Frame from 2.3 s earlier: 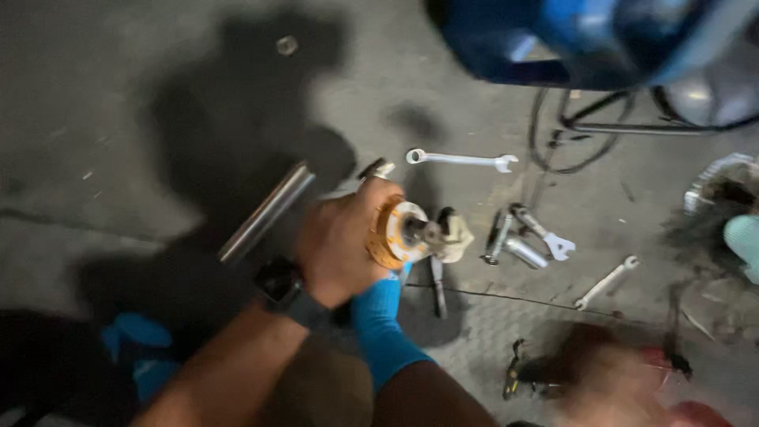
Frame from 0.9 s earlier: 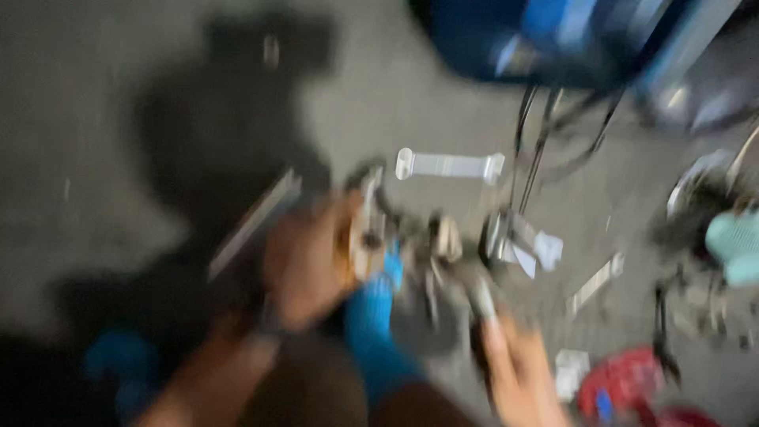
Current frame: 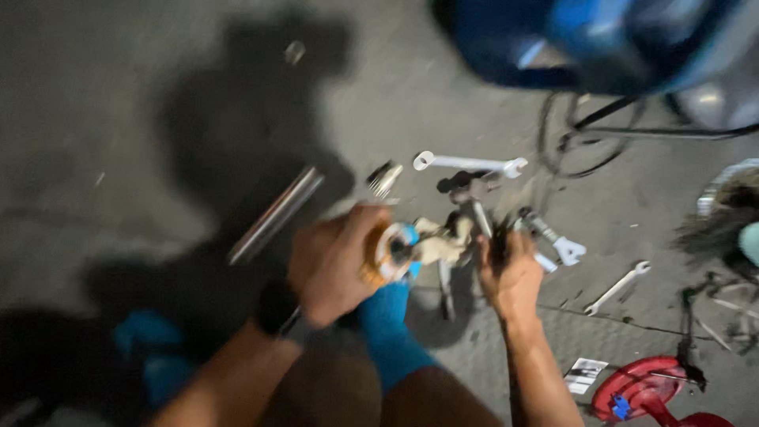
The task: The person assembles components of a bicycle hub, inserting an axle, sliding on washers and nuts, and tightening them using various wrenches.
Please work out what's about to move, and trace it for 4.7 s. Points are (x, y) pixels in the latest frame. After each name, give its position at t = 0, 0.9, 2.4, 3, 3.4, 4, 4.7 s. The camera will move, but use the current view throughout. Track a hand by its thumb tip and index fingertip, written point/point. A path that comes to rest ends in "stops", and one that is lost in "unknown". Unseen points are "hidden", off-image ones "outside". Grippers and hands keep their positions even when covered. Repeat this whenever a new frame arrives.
gold bicycle hub with axle: (379, 251) (384, 249) (385, 254) (392, 257) (355, 186) (364, 178) (218, 207)
left hand: (403, 254)/(388, 210) (389, 252)/(386, 214) (387, 259)/(380, 221) (395, 256)/(390, 226) (358, 172)/(364, 151) (368, 169)/(370, 149) (207, 190)/(233, 190)
right hand: (488, 235)/(504, 235) (419, 262)/(429, 238) (427, 266)/(430, 243) (418, 254)/(439, 272) (452, 243)/(441, 224) (432, 248)/(447, 230) (552, 256)/(557, 256)

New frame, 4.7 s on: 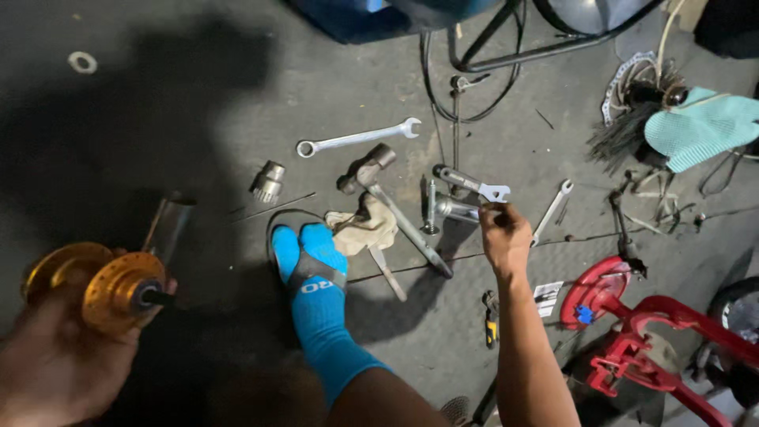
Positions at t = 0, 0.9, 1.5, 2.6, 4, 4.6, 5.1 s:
gold bicycle hub with axle: (100, 285) (171, 286) (224, 261) (278, 227) (284, 228) (294, 239) (289, 235)
small silver grease gun: (446, 209) (446, 209) hidden (384, 308) (442, 202) stops
left hand: (74, 273)/(114, 259) (142, 260)/(167, 248) (192, 244)/(210, 230) (276, 214)/(261, 198) (280, 218)/(262, 192) (300, 225)/(268, 200) (295, 226)/(262, 201)
right hand: (483, 207)/(489, 206) (504, 231)/(509, 228) (408, 181)/(417, 162) (414, 386)/(375, 282) (368, 282)/(379, 224) (387, 296)/(371, 239) (358, 300)/(358, 239)

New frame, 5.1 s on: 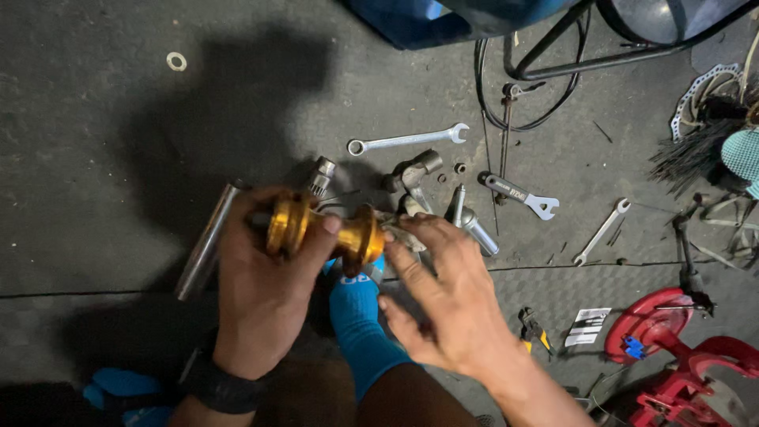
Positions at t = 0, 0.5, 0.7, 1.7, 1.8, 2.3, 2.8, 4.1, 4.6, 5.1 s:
gold bicycle hub with axle: (326, 234) (329, 250) (339, 260) (326, 249) (321, 242) (330, 252) (337, 252) (296, 241) (317, 242) (323, 250)
thin axle nut: (441, 178) (441, 178) (441, 178) (441, 178) (441, 178) (441, 178) (441, 178) hidden (416, 251) (415, 257)
left hand: (333, 226)/(305, 199) (330, 245)/(306, 200) (343, 276)/(316, 202) (323, 247)/(294, 203) (316, 237)/(295, 205) (323, 247)/(301, 206) (341, 260)/(306, 208) (282, 229)/(288, 216) (300, 230)/(289, 206) (315, 239)/(285, 206)
right hand: (386, 303)/(392, 244) (424, 304)/(406, 251) (433, 315)/(400, 269) (414, 293)/(414, 240) (403, 297)/(394, 251) (421, 309)/(396, 259) (419, 306)/(405, 252) (450, 206)/(451, 181) (414, 267)/(421, 243) (422, 268)/(422, 254)

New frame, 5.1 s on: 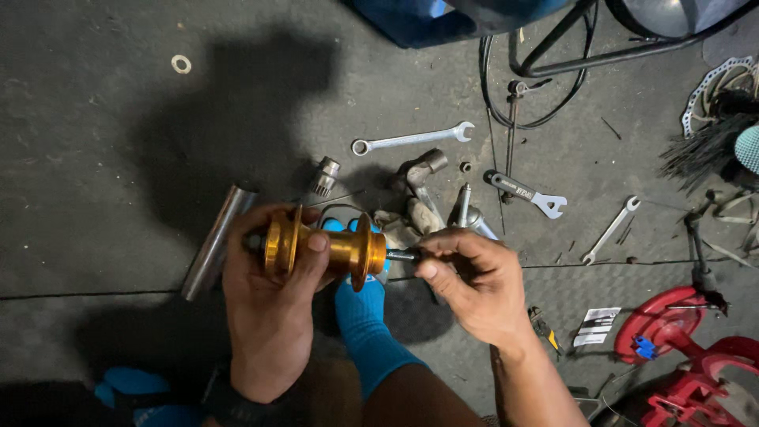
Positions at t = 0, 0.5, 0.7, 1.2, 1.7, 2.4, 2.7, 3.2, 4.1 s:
thin axle nut: (419, 256) (429, 266) (425, 264) (423, 270) (422, 272) (421, 269) (420, 271) (421, 268) (414, 264)
left hand: (317, 238)/(289, 206) (327, 240)/(301, 204) (324, 243)/(296, 206) (331, 244)/(305, 208) (325, 243)/(301, 208) (329, 243)/(306, 210) (331, 244)/(308, 210) (334, 245)/(311, 211) (328, 235)/(305, 209)
right hand: (426, 267)/(426, 253) (434, 259)/(414, 271) (427, 272)/(425, 271) (441, 270)/(425, 274) (427, 296)/(420, 265) (431, 255)/(419, 282) (434, 252)/(416, 280) (436, 274)/(421, 273) (482, 260)/(422, 272)

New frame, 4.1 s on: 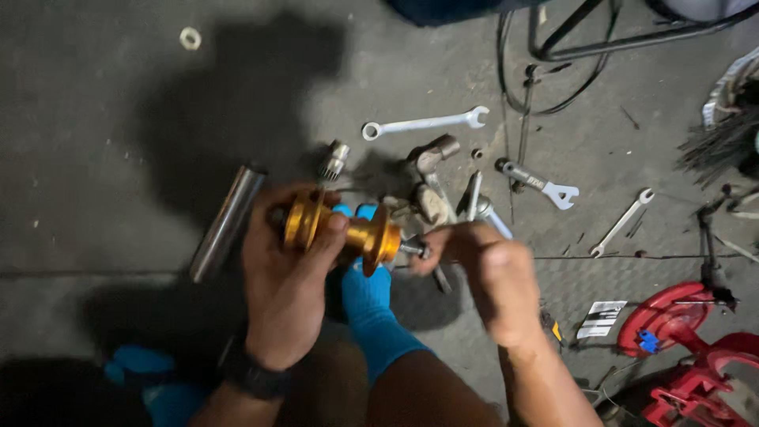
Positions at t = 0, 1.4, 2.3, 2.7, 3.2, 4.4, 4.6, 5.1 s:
right hand: (493, 249)/(430, 261) (421, 264)/(427, 243) (426, 255)/(422, 265) (437, 246)/(419, 271) (454, 252)/(420, 266) (431, 254)/(424, 262) (426, 246)/(415, 271) (426, 265)/(426, 256)

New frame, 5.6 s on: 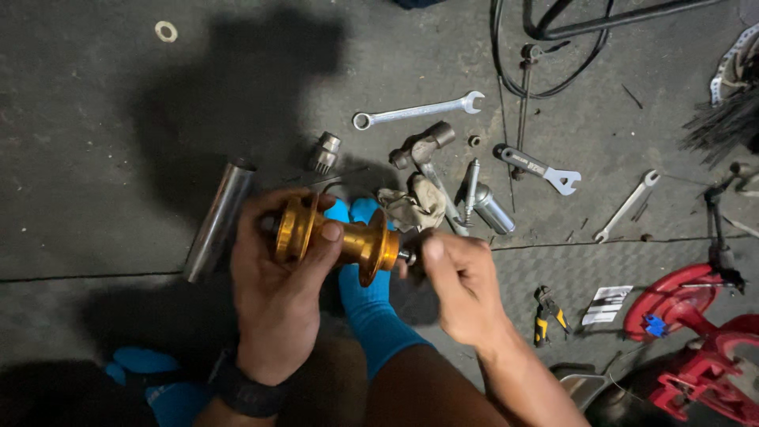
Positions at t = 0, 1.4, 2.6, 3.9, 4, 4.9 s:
right hand: (424, 250)/(415, 251) (420, 250)/(410, 264) (413, 267)/(421, 247) (417, 262)/(419, 252) (414, 258)/(415, 257) (416, 252)/(422, 261)

